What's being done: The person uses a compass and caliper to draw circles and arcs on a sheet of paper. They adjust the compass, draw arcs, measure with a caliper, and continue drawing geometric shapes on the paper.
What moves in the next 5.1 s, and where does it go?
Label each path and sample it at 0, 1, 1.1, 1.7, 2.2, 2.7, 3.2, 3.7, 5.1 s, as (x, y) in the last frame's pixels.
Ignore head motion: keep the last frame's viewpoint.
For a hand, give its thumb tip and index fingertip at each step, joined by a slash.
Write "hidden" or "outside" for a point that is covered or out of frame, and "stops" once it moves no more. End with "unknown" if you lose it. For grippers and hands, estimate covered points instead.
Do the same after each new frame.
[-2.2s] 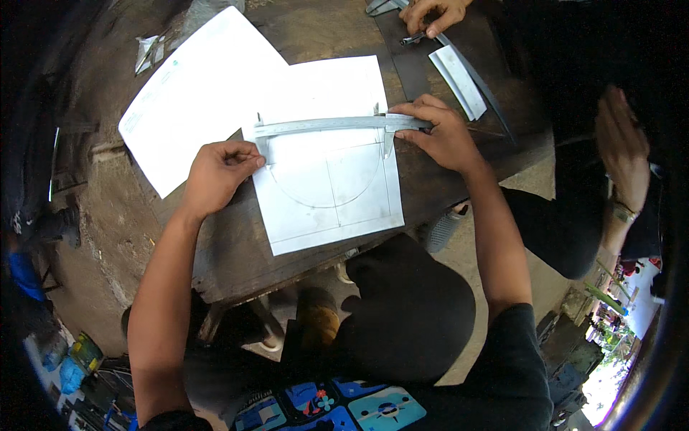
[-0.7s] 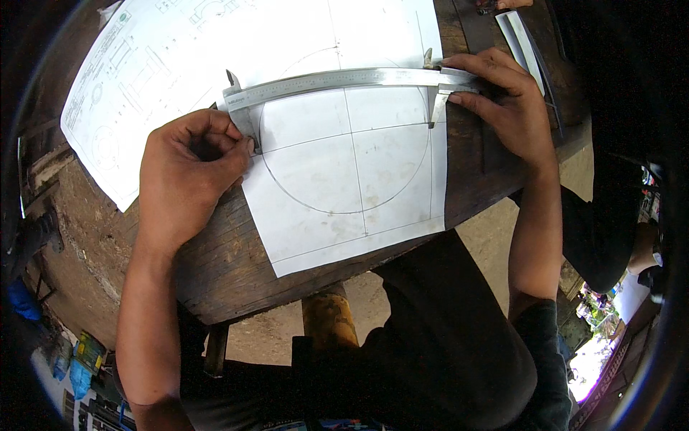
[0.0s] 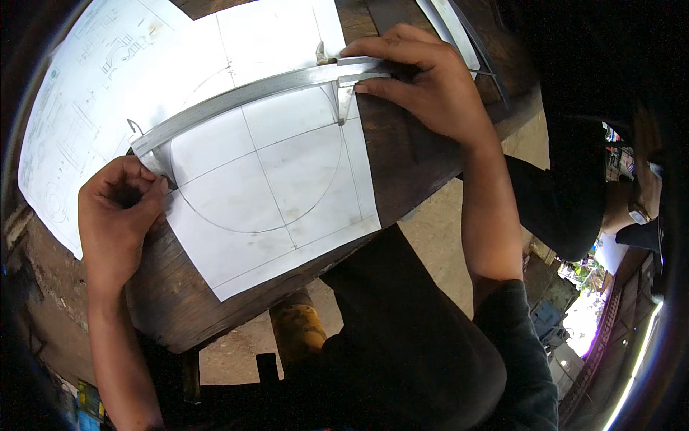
steel vernier caliper: (274, 86) (275, 82) (271, 83) (267, 85) (266, 85) (269, 90) (268, 94) (270, 92) (222, 334)
left hand: (160, 183)/(153, 184) (163, 181)/(155, 183) (167, 183)/(159, 183) (169, 186)/(162, 182) (167, 186)/(159, 183) (159, 187)/(149, 189) (159, 196)/(149, 195) (156, 193)/(146, 194) (284, 294)/(267, 260)
right hand: (367, 88)/(350, 50) (367, 82)/(345, 47) (371, 82)/(347, 48) (375, 83)/(351, 50) (370, 81)/(349, 47) (357, 85)/(337, 46) (349, 97)/(331, 56) (347, 99)/(329, 58) (323, 304)/(325, 252)

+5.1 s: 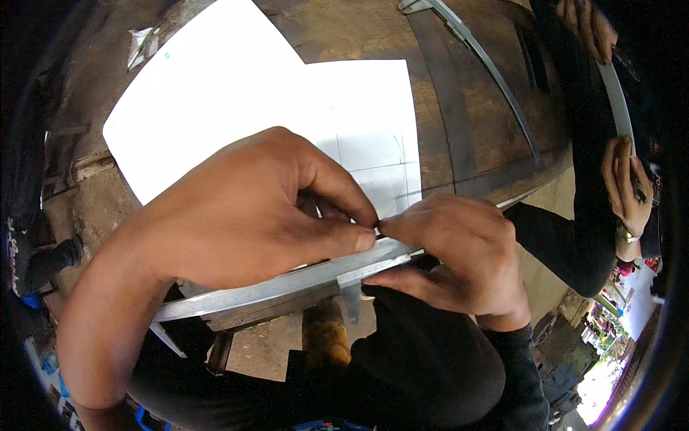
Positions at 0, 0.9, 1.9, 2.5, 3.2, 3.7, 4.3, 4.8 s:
steel vernier caliper: (307, 280) (336, 256) (339, 235) (361, 241) (362, 238) (361, 242) (359, 249) (359, 248)
left hand: (367, 251)/(356, 233) (357, 235)/(339, 235) (321, 258)/(336, 218) (326, 264)/(340, 219) (326, 265)/(346, 215) (314, 271)/(336, 215) (324, 279)/(344, 219) (322, 269)/(343, 215)
right hand: (382, 277)/(395, 232) (380, 268)/(383, 206) (386, 261)/(384, 199) (390, 266)/(385, 204) (385, 262)/(379, 198) (383, 267)/(381, 206) (385, 278)/(376, 221) (383, 277)/(375, 220)

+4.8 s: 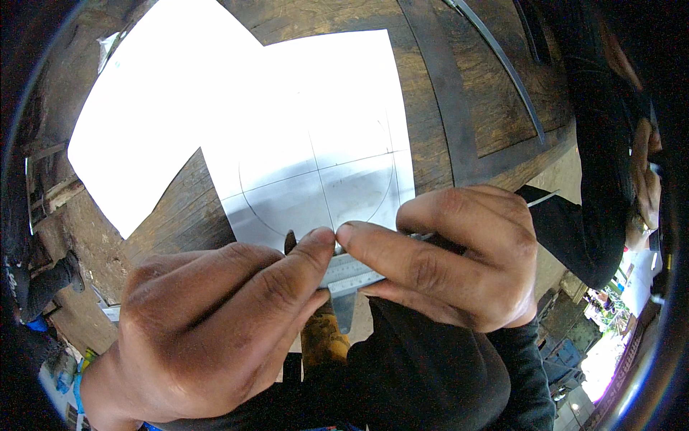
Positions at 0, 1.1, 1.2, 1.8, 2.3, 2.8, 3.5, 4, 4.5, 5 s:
steel vernier caliper: (339, 272) (360, 264) (324, 280) (315, 323) (336, 379) (337, 116) (332, 111) stops
left hand: (298, 297)/(314, 238) (324, 275)/(312, 229) (338, 254)/(319, 232) (356, 298)/(341, 286) (345, 318)/(346, 298) (210, 174)/(211, 172) (224, 172)/(218, 171) (230, 178)/(225, 172) (229, 180)/(220, 177) (225, 180)/(216, 179)
right hand: (370, 300)/(356, 237) (380, 285)/(391, 230) (380, 291)/(393, 239) (364, 323)/(378, 274) (389, 373)/(386, 317) (403, 133)/(410, 94) (402, 129)/(414, 85) stops

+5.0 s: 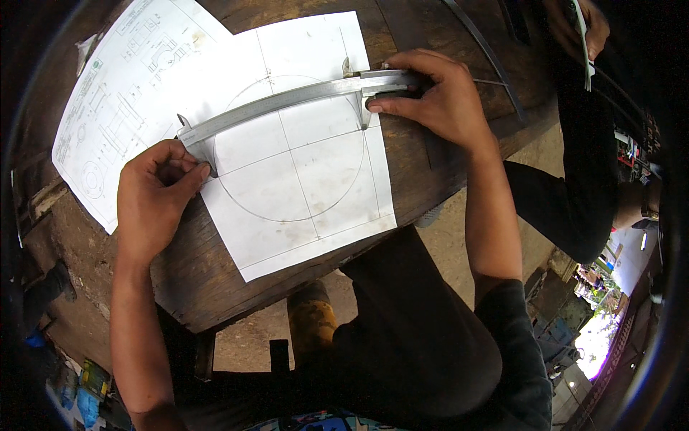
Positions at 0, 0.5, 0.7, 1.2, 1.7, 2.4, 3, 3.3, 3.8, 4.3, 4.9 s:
steel vernier caliper: (305, 94) (304, 94) (308, 94) (311, 87) hidden (304, 105) (306, 107) (309, 106) (305, 110) stops
paper sheet with drawn circle: (290, 148) (290, 148) (290, 148) (290, 148) (283, 142) (282, 172) stops
left hand: (202, 170)/(193, 169) (202, 170)/(194, 165) (203, 173)/(194, 169) (200, 160)/(187, 164) (257, 204)/(246, 153) (196, 151)/(186, 131) (204, 159)/(189, 142) (204, 158)/(191, 142) (206, 157)/(194, 146) stops
right hand: (377, 109)/(388, 65) (376, 109)/(387, 62) (377, 109)/(388, 63) (386, 103)/(390, 47) (498, 47)/(505, 15) (359, 127)/(368, 92) (360, 131)/(369, 93) (362, 130)/(373, 94) stops

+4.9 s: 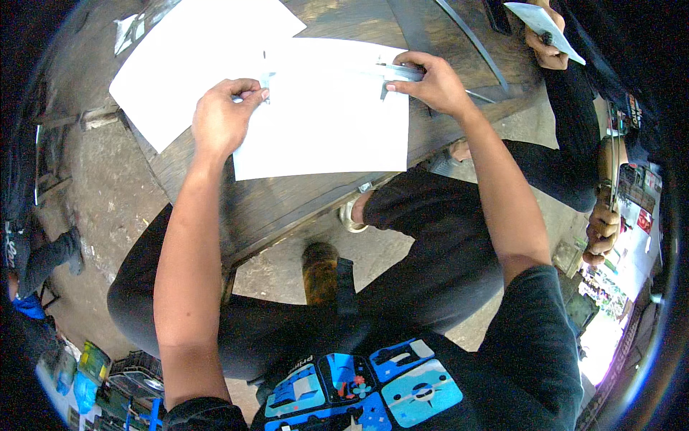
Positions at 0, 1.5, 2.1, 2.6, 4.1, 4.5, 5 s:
steel vernier caliper: (344, 69) (341, 71) (304, 59) (301, 88) (200, 36) (214, 24) (207, 33)
folded paper strip: (546, 29) (546, 29) (546, 29) (546, 29) (546, 29) (546, 29) (309, 113)
left hand: (265, 95)/(254, 91) (261, 99)/(249, 94) (220, 86)/(217, 93) (187, 99)/(176, 100) (154, 101)/(159, 118) (210, 80)/(203, 103) (284, 125)/(268, 119)
right hand: (388, 89)/(395, 66) (381, 91)/(391, 67) (348, 77)/(348, 49) (356, 110)/(355, 84) outside outside (365, 311)/(340, 281)

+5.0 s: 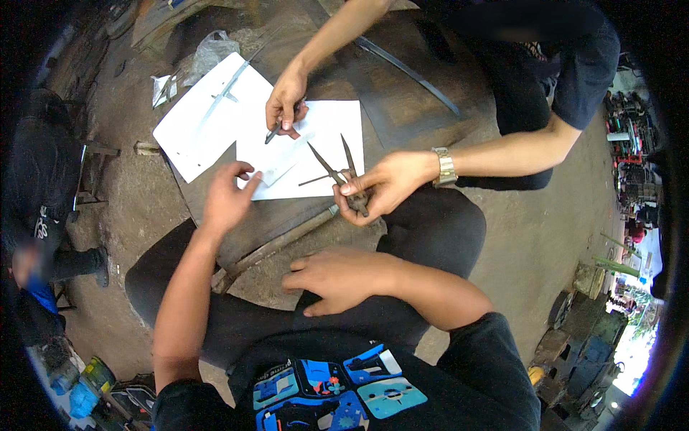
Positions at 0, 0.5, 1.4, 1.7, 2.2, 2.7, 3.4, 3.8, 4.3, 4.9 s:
folded paper strip: (276, 167) (288, 169) (291, 173) (287, 174) (297, 179) (299, 178) (295, 176) (292, 176) (284, 169) (301, 172)
left hand: (259, 176)/(250, 173) (279, 192)/(275, 189) (278, 196)/(269, 200) (277, 199)/(270, 204) (282, 207)/(277, 207) (283, 206)/(277, 207) (282, 206)/(275, 209) (281, 204)/(275, 206) (277, 195)/(271, 199) (241, 134)/(238, 138)
right hand: (312, 315)/(292, 288) (305, 289)/(296, 264) (312, 293)/(300, 269) (310, 293)/(300, 269) (313, 296)/(302, 276) (311, 296)/(299, 274) (316, 295)/(300, 279) (318, 294)/(299, 280) (311, 299)/(297, 277) (305, 281)/(295, 258)

